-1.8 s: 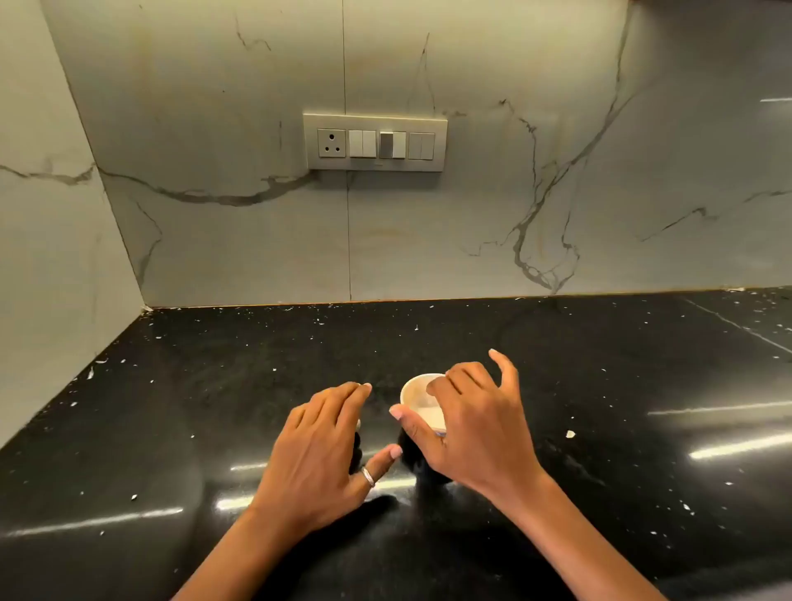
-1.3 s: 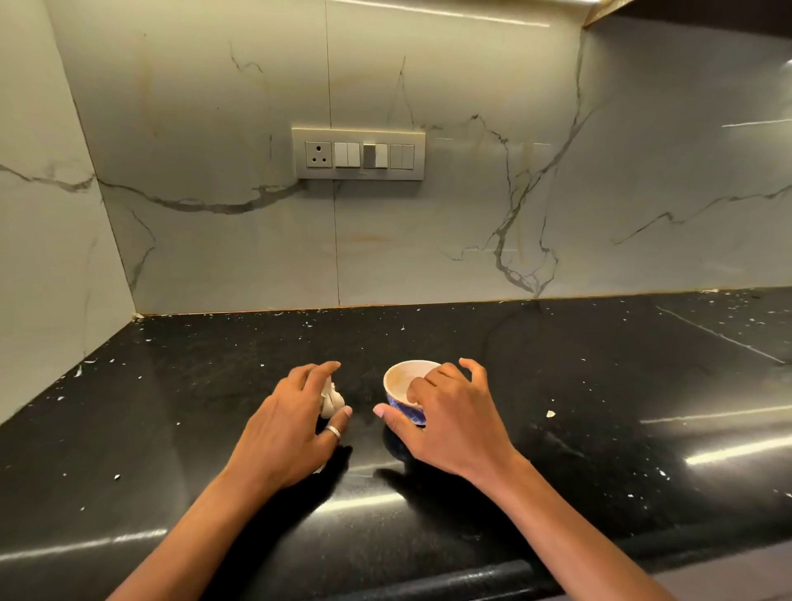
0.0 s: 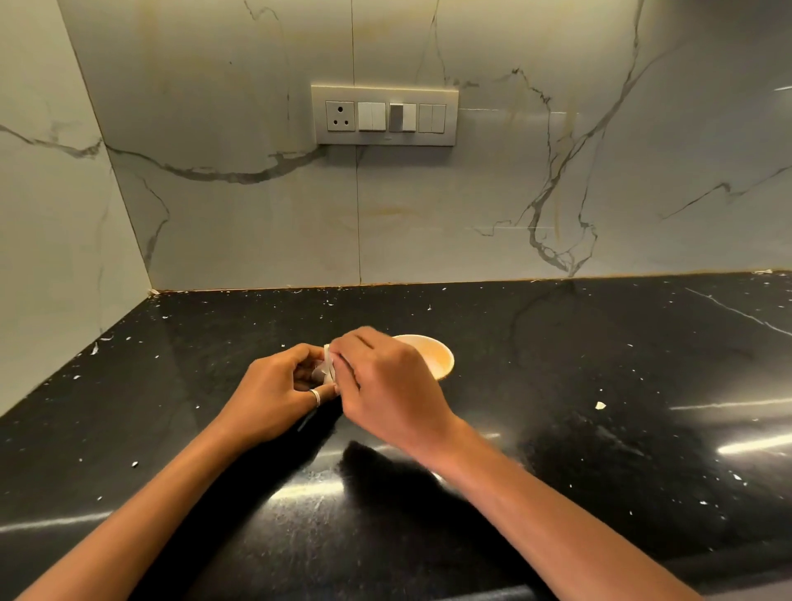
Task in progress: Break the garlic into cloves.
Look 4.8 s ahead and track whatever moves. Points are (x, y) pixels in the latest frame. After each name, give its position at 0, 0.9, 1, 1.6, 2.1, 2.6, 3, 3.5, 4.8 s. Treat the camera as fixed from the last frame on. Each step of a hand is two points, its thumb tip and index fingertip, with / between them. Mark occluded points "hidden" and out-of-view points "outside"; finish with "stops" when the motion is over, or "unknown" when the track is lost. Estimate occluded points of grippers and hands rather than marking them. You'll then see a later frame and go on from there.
white garlic bulb: (325, 369) (325, 385) (325, 386) (326, 387) (327, 386) (327, 384) (329, 387) (328, 384) (317, 382)
left hand: (333, 391)/(334, 362) (333, 403)/(344, 376) (335, 408)/(345, 377) (329, 387)/(336, 373) (330, 400)/(345, 376) (328, 389)/(341, 372) (327, 390)/(346, 376) (327, 391)/(343, 381) (311, 373)/(324, 363)
right hand: (340, 351)/(339, 356) (344, 383)/(329, 372) (343, 382)/(329, 367) (339, 385)/(325, 380) (343, 379)/(329, 377) (328, 389)/(333, 389) (329, 391)/(339, 383) (330, 390)/(339, 380) (336, 392)/(335, 368)

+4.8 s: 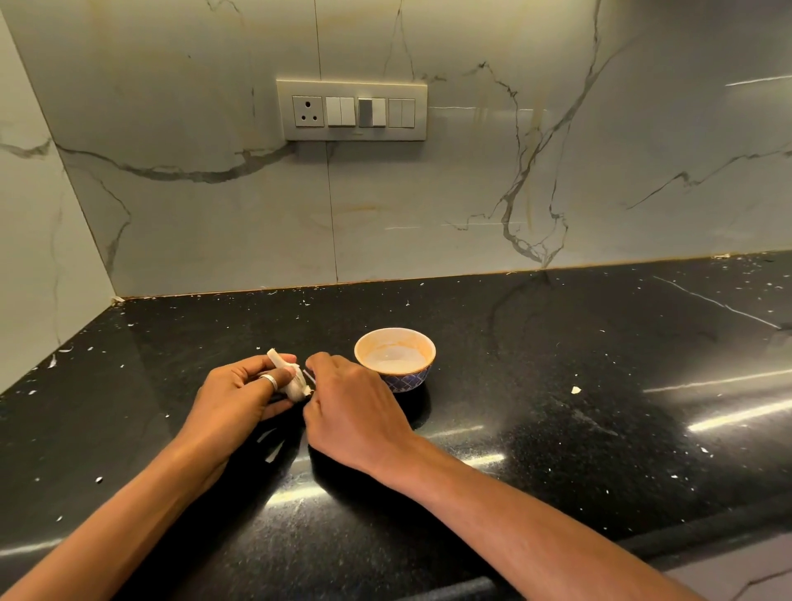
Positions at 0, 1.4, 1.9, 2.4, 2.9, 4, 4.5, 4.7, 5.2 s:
white garlic bulb: (293, 382) (295, 379) (296, 381) (299, 385) (301, 384) (308, 374) (306, 371) (303, 375) (290, 377)
left hand: (287, 374)/(300, 363) (286, 372)/(298, 360) (288, 367)/(302, 350) (301, 394)/(313, 360) (302, 394)/(316, 365) (288, 406)/(315, 373) (284, 404)/(311, 372) (300, 392)/(306, 372) (290, 381)/(295, 360)
right hand: (313, 391)/(311, 367) (327, 365)/(317, 358) (314, 372)/(308, 363) (316, 378)/(304, 365) (307, 381)/(304, 374) (305, 375)/(318, 381) (303, 374)/(314, 382) (314, 369)/(315, 383) (308, 368)/(301, 367)

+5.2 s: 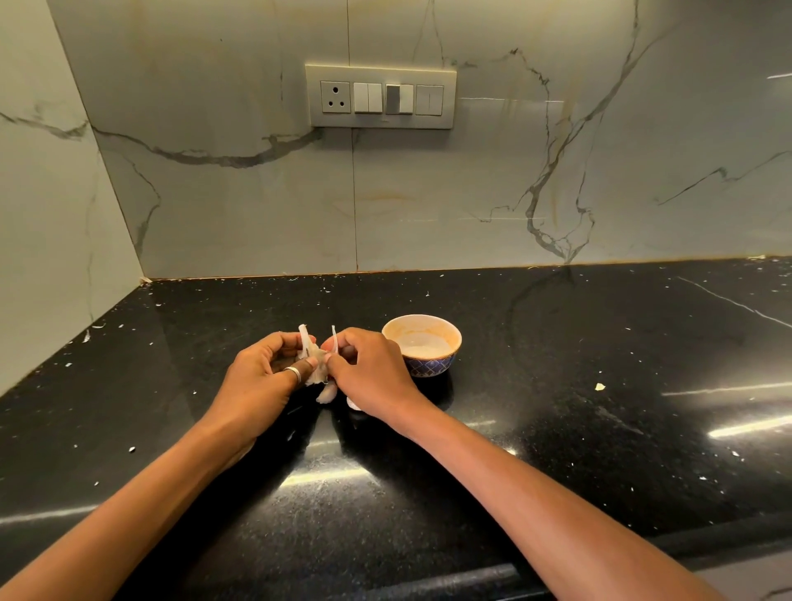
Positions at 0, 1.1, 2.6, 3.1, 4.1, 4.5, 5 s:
white garlic bulb: (313, 361) (315, 361) (319, 362) (298, 347) (300, 352) (293, 347) (311, 350)
left hand: (313, 364)/(318, 343) (305, 359)/(323, 340) (317, 372)/(321, 353) (293, 347)/(288, 331) (296, 344)/(291, 325) (286, 341)/(282, 321) (306, 342)/(312, 328)
right hand: (331, 352)/(324, 351) (327, 346)/(320, 348) (320, 359)/(326, 367) (332, 341)/(326, 341) (316, 355)/(316, 341) (332, 338)/(329, 330) (316, 341)/(315, 328)

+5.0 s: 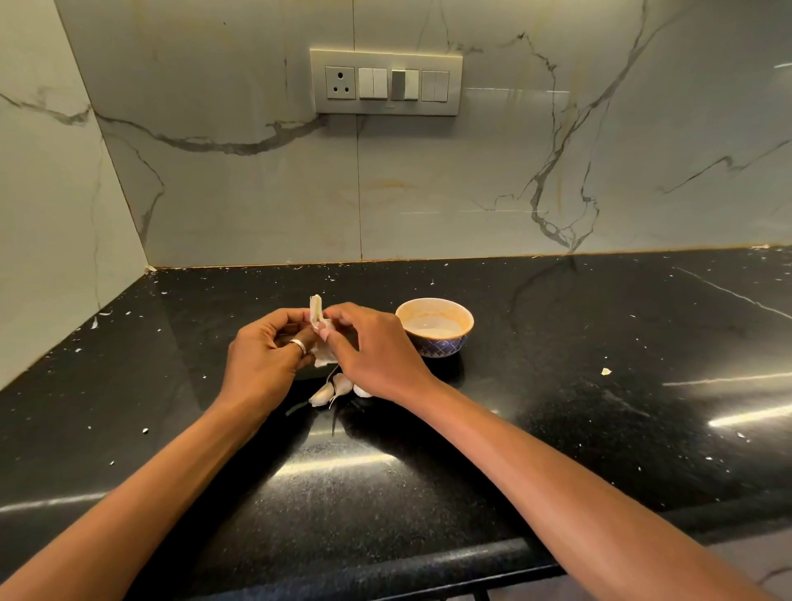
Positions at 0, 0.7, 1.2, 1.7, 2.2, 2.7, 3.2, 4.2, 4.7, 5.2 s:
white garlic bulb: (319, 335) (321, 335) (319, 336) (326, 332) (324, 332) (336, 328) (336, 328) (339, 323) (333, 324) (328, 322)
dry garlic stalk: hidden hidden hidden hidden hidden (317, 323) (309, 316) (260, 320) (233, 322) (233, 322)
left hand: (315, 327)/(321, 313) (320, 328)/(322, 318) (315, 328)/(317, 316) (329, 341)/(326, 333) (330, 339)/(341, 340) (331, 347)/(344, 343) (313, 333)/(324, 333) (272, 326)/(262, 297) (325, 327)/(330, 315) (318, 318)/(327, 322)
right hand: (325, 326)/(323, 313) (322, 326)/(324, 324) (326, 328)/(325, 327) (337, 330)/(330, 326) (325, 329)/(323, 328) (339, 319)/(334, 325) (338, 334)/(332, 329) (347, 324)/(335, 322) (336, 339)/(325, 327) (338, 331)/(335, 322)

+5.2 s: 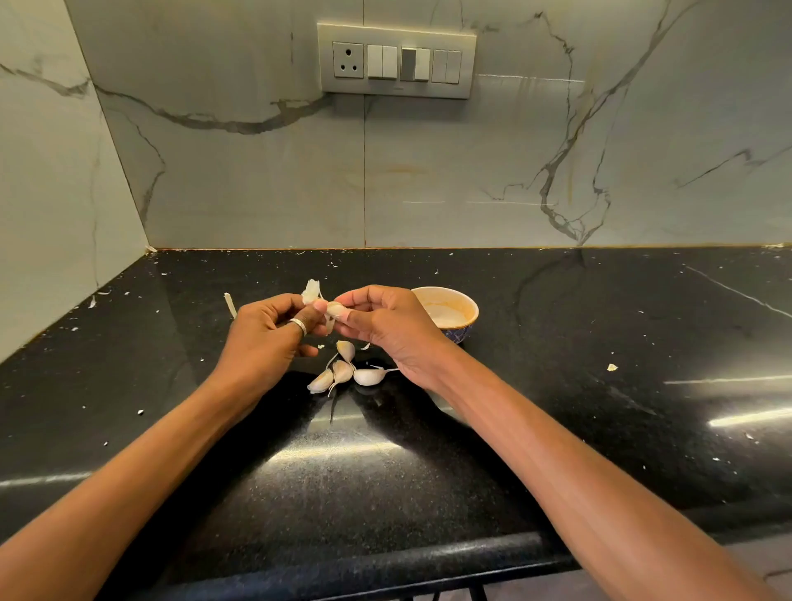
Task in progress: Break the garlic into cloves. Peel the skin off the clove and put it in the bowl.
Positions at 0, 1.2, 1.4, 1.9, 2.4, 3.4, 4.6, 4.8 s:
left hand: (319, 303)/(329, 307) (295, 296)/(311, 302) (282, 297)/(300, 297) (305, 292)/(320, 294) (338, 319)/(334, 309) (326, 298)/(330, 303) (331, 322)/(333, 308) (332, 321)/(336, 303)
right hand: (340, 317)/(336, 307) (339, 324)/(328, 312) (342, 322)/(329, 313) (346, 318)/(331, 309) (337, 317)/(336, 303) (341, 314)/(334, 302) (342, 305)/(334, 301) (341, 301)/(334, 300)

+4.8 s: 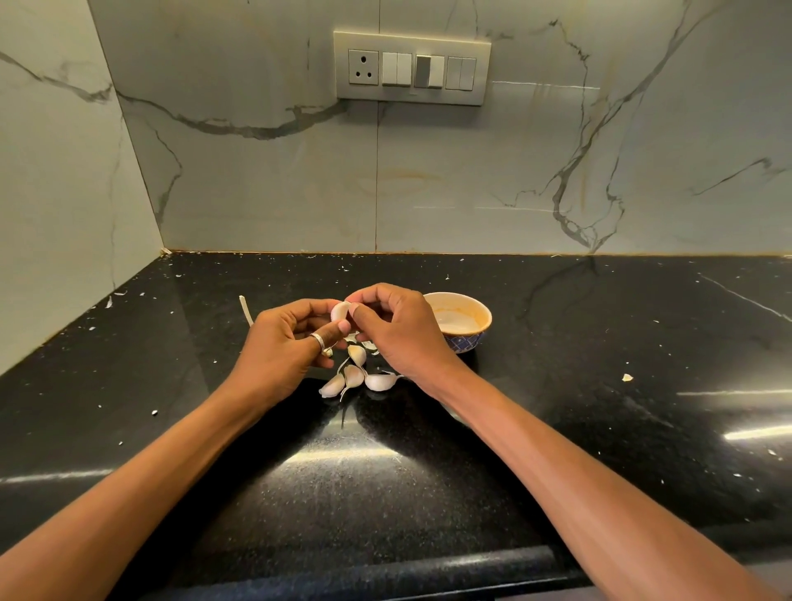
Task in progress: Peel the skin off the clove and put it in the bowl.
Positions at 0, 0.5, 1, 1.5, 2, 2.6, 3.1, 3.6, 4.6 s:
left hand: (344, 325)/(348, 307) (342, 318)/(352, 300) (341, 319)/(354, 306) (345, 327)/(356, 313) (344, 325)/(356, 314) (341, 315)/(351, 308) (334, 306)/(343, 306) (334, 306)/(341, 300) (342, 320)/(343, 293)

